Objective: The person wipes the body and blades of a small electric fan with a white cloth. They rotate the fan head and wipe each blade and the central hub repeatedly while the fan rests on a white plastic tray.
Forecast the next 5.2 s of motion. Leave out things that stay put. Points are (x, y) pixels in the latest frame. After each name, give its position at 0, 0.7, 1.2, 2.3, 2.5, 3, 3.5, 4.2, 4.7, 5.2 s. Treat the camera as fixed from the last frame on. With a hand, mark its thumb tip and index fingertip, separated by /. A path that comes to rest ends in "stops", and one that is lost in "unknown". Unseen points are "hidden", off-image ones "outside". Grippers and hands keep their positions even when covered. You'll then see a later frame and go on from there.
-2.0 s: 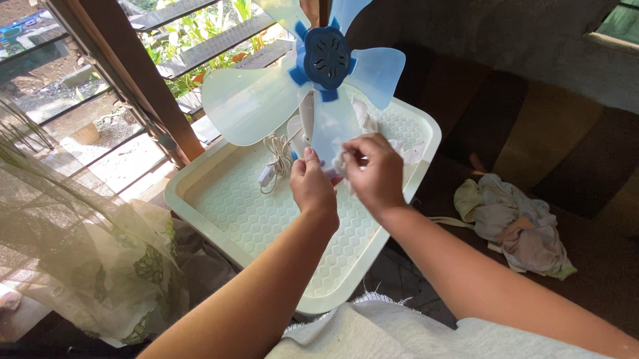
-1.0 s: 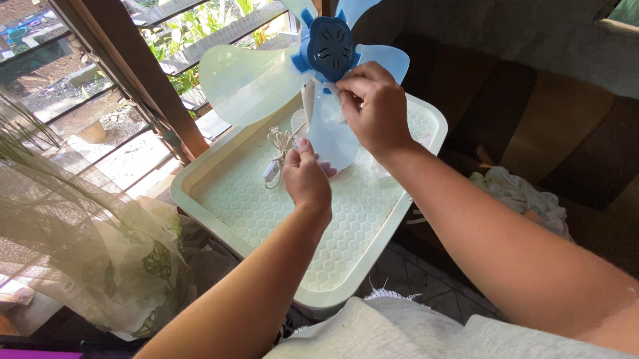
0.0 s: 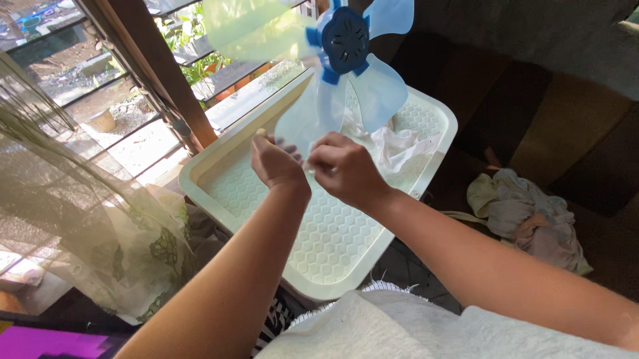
white wiping cloth: (312, 165) (361, 119) (345, 111) (351, 124) (350, 124) (354, 123) (389, 109) (325, 87) (309, 130) (351, 119)
left hand: (259, 134)/(274, 138) (304, 142)/(323, 140) (299, 131)/(328, 135) (294, 129)/(320, 137) (295, 129)/(321, 136) (296, 130)/(321, 137) (292, 126)/(321, 133) (297, 121)/(322, 129) (296, 115)/(319, 123) (294, 110)/(328, 123)
right hand: (314, 165)/(312, 162) (367, 108)/(360, 102) (328, 118)/(334, 108) (349, 126)/(342, 98) (343, 123)/(341, 100) (347, 126)/(341, 101) (393, 104)/(398, 89) (337, 106)/(323, 78) (317, 126)/(303, 112) (346, 127)/(345, 117)

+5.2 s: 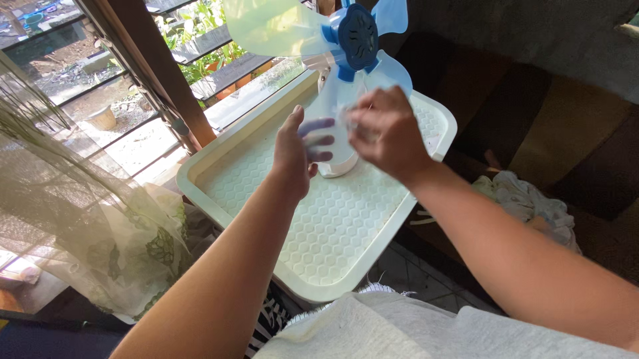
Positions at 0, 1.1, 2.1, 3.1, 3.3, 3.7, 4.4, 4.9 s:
small electric fan with blue hub: (353, 54) (348, 57) (353, 62) (336, 55) (336, 57) (336, 58) (354, 52) (347, 62)
white wiping cloth: (354, 120) (334, 86) (369, 129) (339, 111) (319, 119) (314, 114) (398, 165) (402, 161)
left hand: (298, 110)/(331, 123) (305, 122)/(332, 132) (319, 111)/(333, 138) (195, 100)/(230, 92) (272, 124)/(289, 118) (273, 104)/(309, 89) (319, 99)/(329, 90) (351, 138)/(316, 104)
right hand: (350, 127)/(349, 117) (322, 77)/(357, 80) (346, 139)/(359, 143) (328, 90)/(324, 84) (316, 90)/(313, 80) (313, 84)/(304, 74) (375, 168)/(370, 154) (385, 85)/(370, 77)

